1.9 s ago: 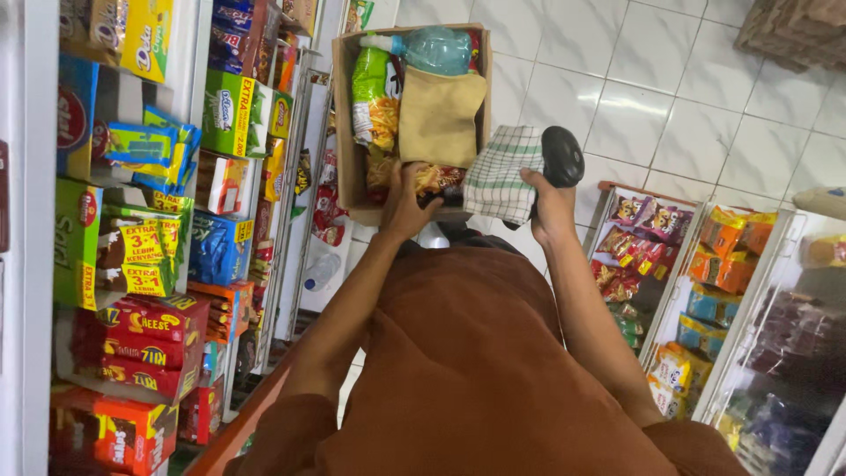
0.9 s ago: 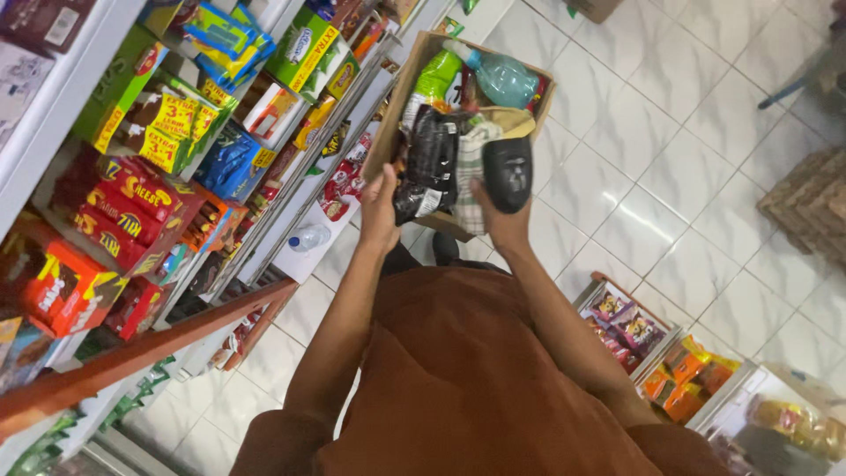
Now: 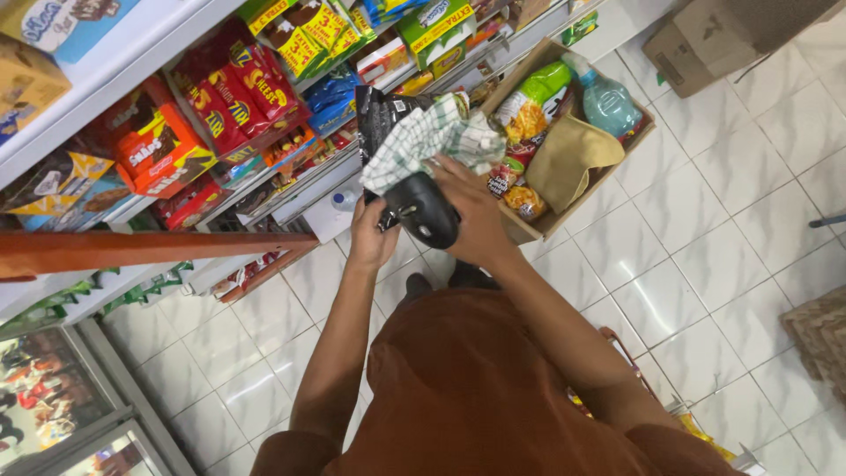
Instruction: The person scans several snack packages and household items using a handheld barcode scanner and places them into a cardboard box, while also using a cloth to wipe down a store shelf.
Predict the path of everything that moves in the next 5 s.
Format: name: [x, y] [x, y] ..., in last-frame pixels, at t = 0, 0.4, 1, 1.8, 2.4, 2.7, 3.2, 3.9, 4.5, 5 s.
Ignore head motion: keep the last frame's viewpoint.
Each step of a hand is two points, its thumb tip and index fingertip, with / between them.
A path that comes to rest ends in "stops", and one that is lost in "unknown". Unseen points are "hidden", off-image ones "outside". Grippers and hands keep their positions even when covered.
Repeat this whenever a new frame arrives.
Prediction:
black handheld barcode scanner: [423, 210] [479, 190] [436, 208] [318, 267] [425, 254] [512, 177] [464, 177] [461, 158] [401, 202] [407, 203]
green and white checkered cloth: [430, 139] [448, 171] [380, 209] [310, 214] [436, 205] [482, 180] [447, 186] [453, 186] stops
red and black French Fries snack bag: [385, 139] [399, 186] [316, 236] [263, 248] [371, 213] [391, 204] [379, 206] [381, 190] [342, 174] [314, 185]
left hand: [388, 198]/[394, 179] [353, 225]/[363, 192] [300, 257]/[282, 233] [251, 269]/[257, 256] [349, 230]/[362, 219] [350, 213]/[364, 205] [345, 218]/[354, 208] [322, 199]/[339, 183] [378, 224]/[359, 202] [326, 246]/[322, 222]
right hand: [428, 211]/[436, 173] [443, 203]/[462, 186] [399, 232]/[414, 209] [320, 276]/[310, 248] [428, 272]/[431, 241] [500, 196]/[512, 170] [477, 195]/[475, 174] [451, 183]/[448, 163] [388, 229]/[389, 196] [392, 229]/[393, 216]

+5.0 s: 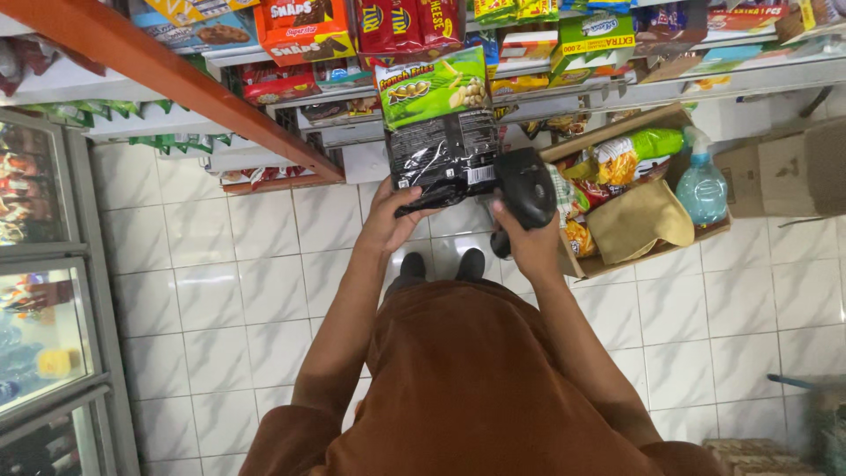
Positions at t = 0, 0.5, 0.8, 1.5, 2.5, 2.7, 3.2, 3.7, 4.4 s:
black handheld barcode scanner: [525, 189] [508, 205] [505, 205] [535, 188] outside outside hidden hidden hidden
red and black French Fries snack bag: [438, 128] [417, 113] [418, 110] [427, 99] outside outside hidden hidden hidden
left hand: [418, 191]/[421, 166] [403, 184]/[408, 153] [405, 186]/[409, 155] [437, 188]/[427, 152] [447, 36]/outside outside unknown
right hand: [498, 206]/[502, 195] [488, 225]/[502, 201] [484, 228]/[499, 201] [501, 206]/[510, 189] [670, 12]/outside outside unknown

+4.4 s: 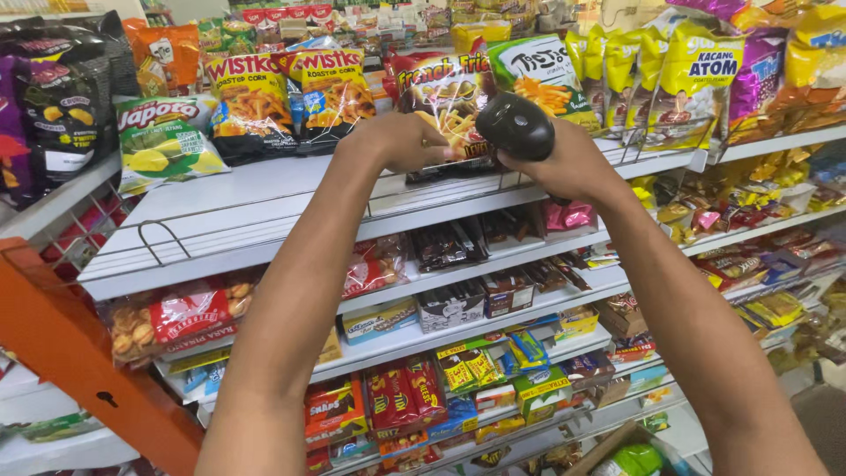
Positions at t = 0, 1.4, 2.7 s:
black handheld barcode scanner: [516, 127] [518, 152] outside
left hand: [451, 157]/[440, 151] [483, 142]/[476, 144] outside
right hand: [502, 162]/[511, 138] [507, 178]/[521, 141] outside

